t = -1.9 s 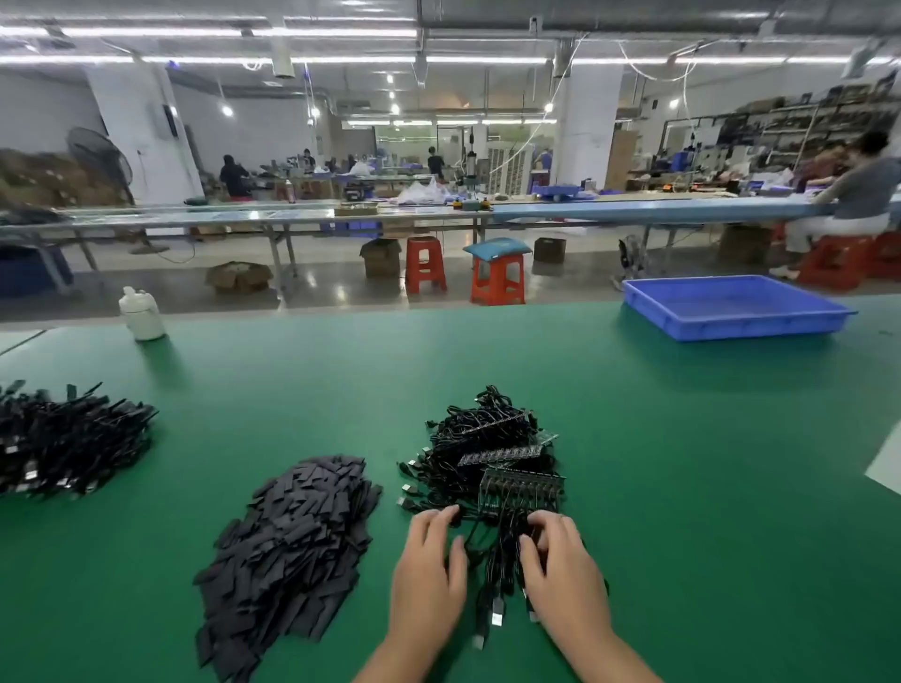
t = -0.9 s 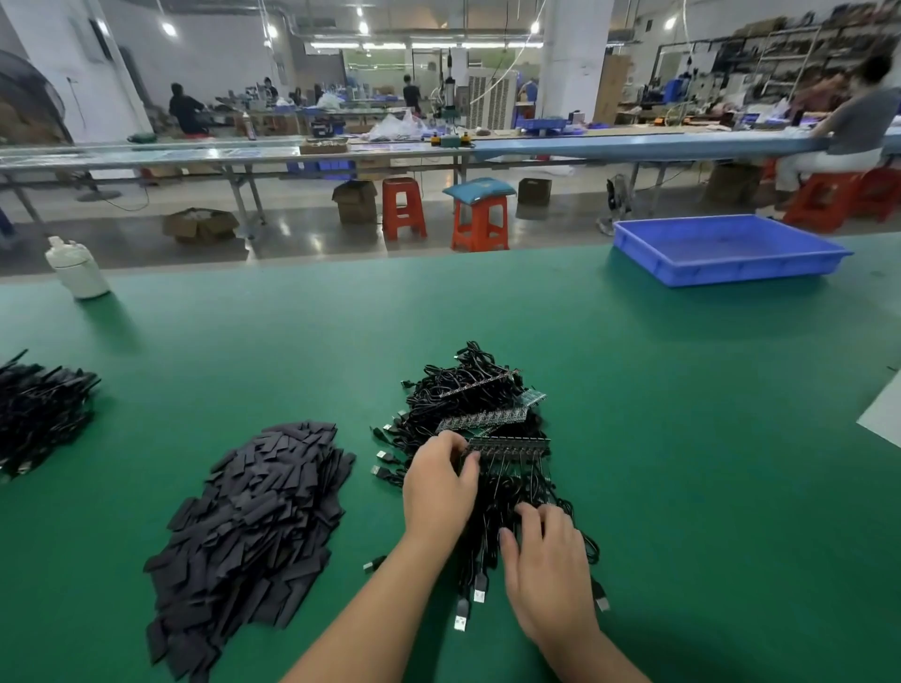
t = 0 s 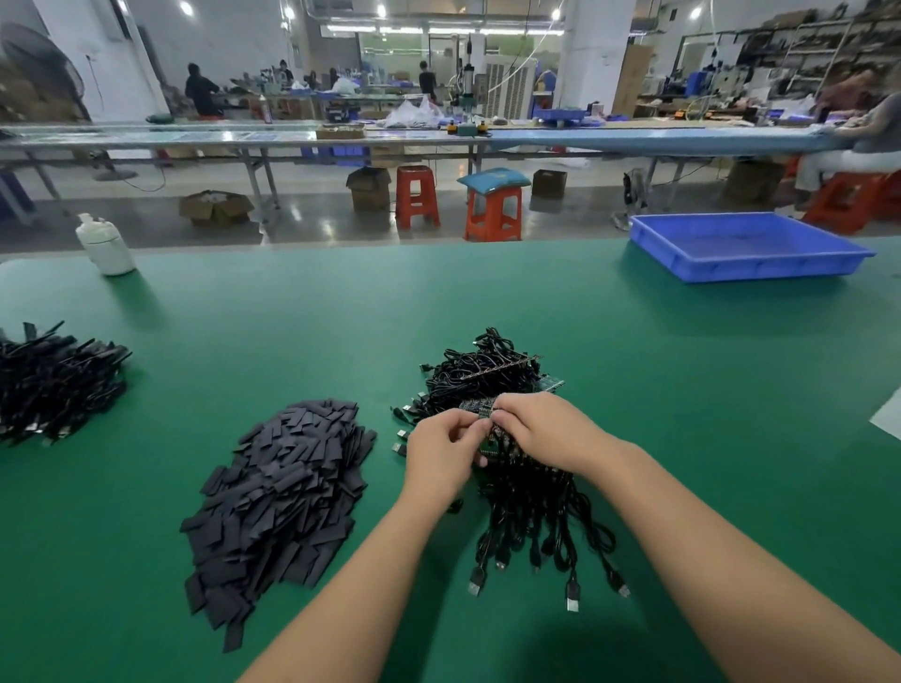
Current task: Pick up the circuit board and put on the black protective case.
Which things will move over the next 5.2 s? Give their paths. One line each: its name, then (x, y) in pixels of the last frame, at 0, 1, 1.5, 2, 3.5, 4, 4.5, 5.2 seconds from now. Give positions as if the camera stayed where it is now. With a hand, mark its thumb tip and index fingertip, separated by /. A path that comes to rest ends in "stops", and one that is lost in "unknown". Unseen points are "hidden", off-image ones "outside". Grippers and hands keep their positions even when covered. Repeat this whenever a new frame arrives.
small circuit board with black USB cable: hidden (450, 466) (473, 486) (485, 592) (497, 622) (499, 625) stops
flat black protective case: hidden hidden hidden (352, 493) (401, 533) (403, 536) (405, 542) (409, 542)
left hand: (487, 420)/(486, 431) (456, 409)/(453, 428) (440, 439)/(440, 439) (355, 503)/(348, 496) (404, 547)/(410, 514) (407, 552)/(408, 515) (410, 555)/(414, 518) (399, 555)/(411, 522)
right hand: (494, 413)/(508, 430) (518, 407)/(524, 426) (439, 431)/(435, 457) (414, 513)/(407, 522) (446, 522)/(432, 527) (446, 527)/(432, 529) (442, 532)/(428, 533) (441, 534)/(426, 534)

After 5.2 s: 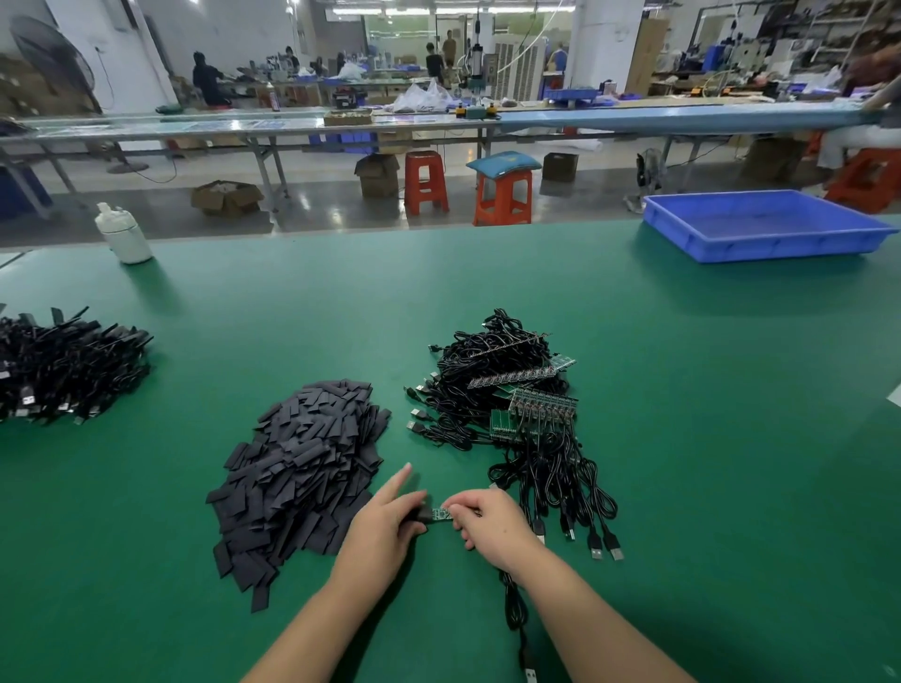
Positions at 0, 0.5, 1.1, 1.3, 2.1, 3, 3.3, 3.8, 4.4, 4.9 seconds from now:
flat black protective case: (424, 514) (432, 512) (441, 512) (444, 511) (446, 513) (441, 504) (443, 508) stops
left hand: (415, 526)/(426, 495) (434, 518)/(437, 503) (444, 514)/(452, 497) (445, 514)/(448, 500) (445, 513)/(451, 502) (437, 501)/(443, 488) (441, 509)/(449, 497) (445, 516)/(441, 511) (437, 517)/(444, 513) (432, 515)/(440, 490)
right hand: (455, 506)/(440, 507) (455, 504)/(441, 505) (456, 509)/(442, 491) (459, 507)/(442, 488) (459, 510)/(445, 492) (455, 499)/(442, 512) (457, 505)/(446, 514) (453, 521)/(448, 513) stops

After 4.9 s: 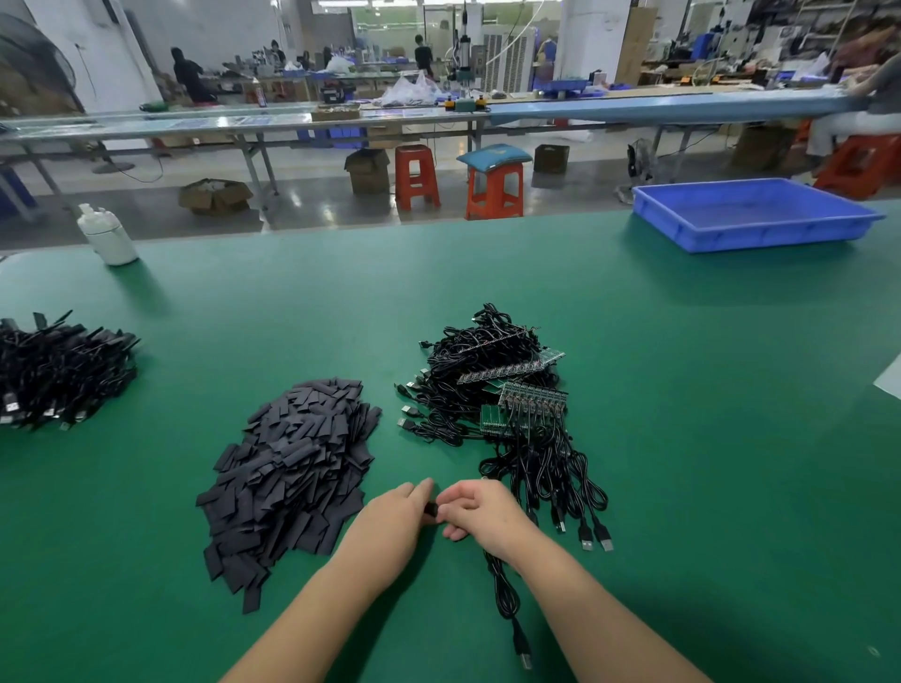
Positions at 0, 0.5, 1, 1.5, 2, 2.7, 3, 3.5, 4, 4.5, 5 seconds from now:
small circuit board with black USB cable: (503, 587) (466, 554) (235, 577) (129, 576) stops
small circuit board with black USB cable: hidden hidden hidden hidden hidden hidden hidden hidden (491, 405) (419, 395) (439, 417)
flat black protective case: (431, 508) (449, 448) (306, 467) (151, 487) stops
circuit board strip with bunch of black cables: (538, 452) (538, 452) (547, 428) (534, 460) (535, 469) (526, 485) (522, 487) (536, 496) (534, 476) (560, 479) (565, 470)
pile of flat black protective cases: (289, 475) (289, 475) (289, 475) (288, 476) (302, 457) (320, 470) (315, 469) (309, 485) stops
left hand: (423, 512)/(431, 486) (445, 500)/(448, 498) (252, 485)/(260, 499) (222, 489)/(201, 471) (301, 469)/(259, 457) (257, 439)/(235, 439) (287, 432)/(264, 418) (492, 432)/(486, 450) (483, 395)/(475, 427) (420, 378)/(422, 380) (443, 416)/(446, 416)
right hand: (445, 511)/(440, 504) (445, 464)/(446, 454) (492, 426)/(485, 402) (525, 403)/(532, 372) (514, 415)/(511, 418) (505, 427)/(503, 434) (498, 422)/(492, 428) (498, 413)/(496, 423) (504, 380)/(502, 390) (525, 394)/(521, 401) (445, 422)/(442, 459)

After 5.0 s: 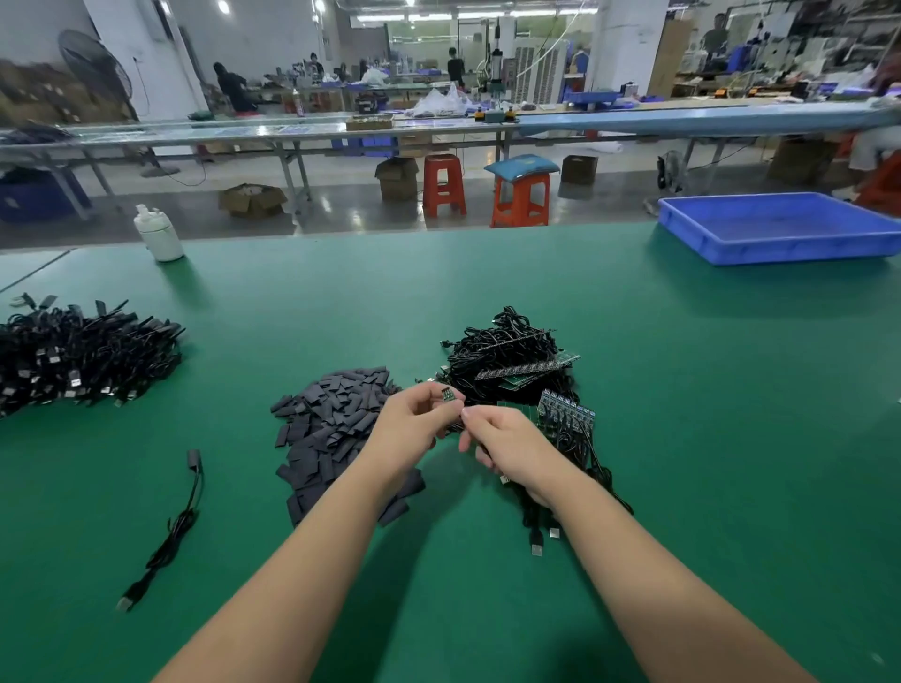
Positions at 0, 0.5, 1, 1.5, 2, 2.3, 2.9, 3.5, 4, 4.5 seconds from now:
small circuit board with black USB cable: (456, 406) (456, 483) (472, 499) (471, 506) (470, 506) (471, 507) (473, 512) (473, 516) (478, 510) (483, 516)
flat black protective case: hidden (415, 480) (437, 470) (447, 509) (448, 507) (449, 508) (455, 510) (455, 514) (468, 508) (475, 513)
left hand: (460, 405)/(463, 405) (416, 490)/(411, 476) (431, 471)/(426, 470) (455, 515)/(450, 497) (447, 510)/(447, 500) (446, 512)/(452, 503) (459, 515)/(463, 502) (461, 522)/(465, 501) (469, 514)/(476, 513) (477, 513)/(485, 505)
right hand: (461, 411)/(457, 444) (466, 483)/(458, 492) (486, 496)/(474, 495) (483, 501)/(469, 503) (484, 498)/(468, 503) (483, 500)/(467, 505) (481, 504)/(470, 499) (481, 506)/(469, 503) (480, 504)/(466, 500) (485, 502)/(471, 482)

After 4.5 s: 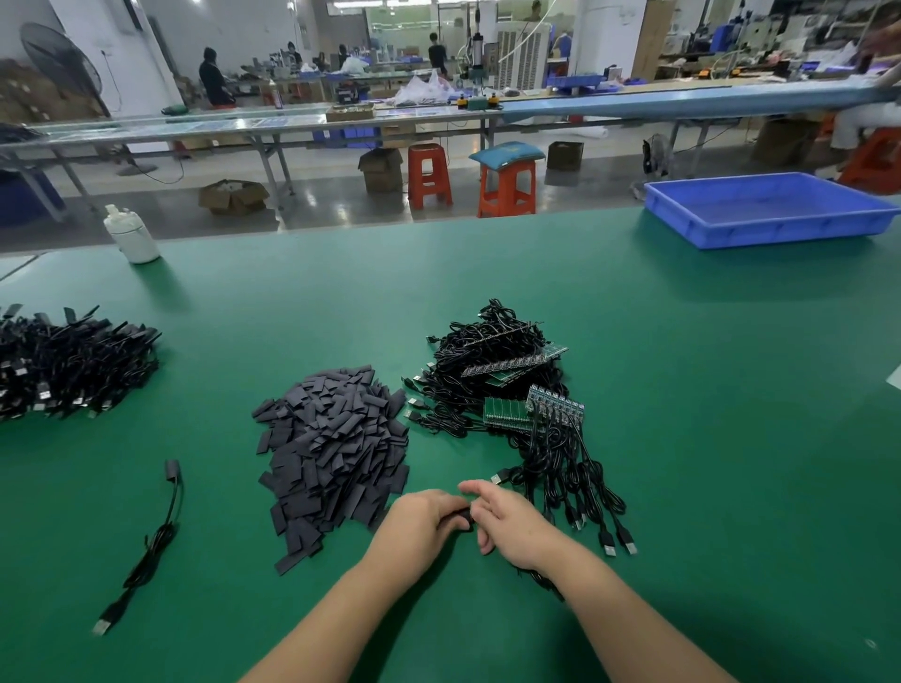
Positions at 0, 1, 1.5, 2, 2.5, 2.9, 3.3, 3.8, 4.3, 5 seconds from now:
small circuit board with black USB cable: (472, 518) (488, 540) (491, 542) (493, 543) (468, 516) (391, 529) (189, 502) (181, 521) stops
small circuit board with black USB cable: hidden hidden hidden hidden hidden hidden hidden hidden (496, 423) (464, 407)
flat black protective case: (463, 515) (456, 506) (456, 506) (455, 506) (450, 446) (390, 460) (204, 466) stops
circuit board strip with bunch of black cables: (560, 458) (560, 458) (560, 458) (560, 458) (560, 458) (560, 458) (559, 456) (548, 470) (539, 491) (553, 482)
left hand: (466, 514)/(474, 504) (456, 506)/(464, 493) (449, 506)/(453, 497) (439, 515)/(450, 501) (445, 490)/(450, 487) (389, 488)/(391, 497) (188, 493)/(173, 505) (358, 463)/(370, 452) (506, 429)/(503, 448) (462, 399)/(466, 413)
right hand: (474, 502)/(460, 482) (469, 506)/(458, 524) (465, 507)/(458, 524) (461, 503)/(453, 515) (452, 463)/(446, 461) (438, 443)/(435, 435) (552, 412)/(566, 378) (530, 409)/(532, 406) (506, 411)/(507, 423) (542, 400)/(538, 407)

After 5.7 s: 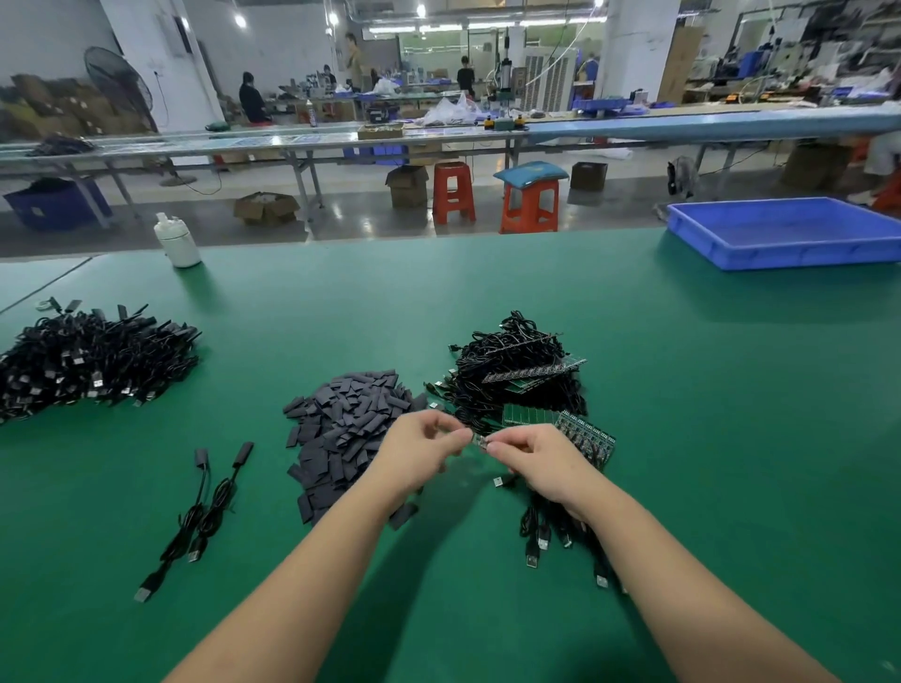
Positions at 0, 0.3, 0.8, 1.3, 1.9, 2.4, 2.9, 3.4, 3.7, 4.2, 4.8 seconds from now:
small circuit board with black USB cable: (479, 441) (465, 483) (463, 509) (474, 514) (474, 514) (476, 510) (479, 512) (478, 512) (480, 517) (482, 518) (486, 522)
flat black protective case: hidden hidden (411, 511) (440, 533) (449, 511) (452, 508) (459, 511) (459, 512) (468, 515) (473, 517) (479, 521)
left hand: (469, 432)/(464, 438) (420, 499)/(404, 496) (416, 513)/(405, 510) (440, 537)/(437, 526) (455, 515)/(456, 492) (451, 513)/(461, 498) (458, 519)/(470, 499) (461, 514)/(468, 491) (468, 518)/(472, 508) (474, 516)/(483, 511) (484, 521)/(492, 505)
right hand: (485, 446)/(479, 448) (472, 488)/(464, 482) (471, 513)/(464, 502) (484, 518)/(473, 512) (485, 513)/(472, 509) (487, 509)/(475, 511) (488, 509)/(476, 507) (488, 511)/(477, 510) (486, 512)/(476, 511) (490, 513)/(474, 519) (493, 514)/(469, 511)

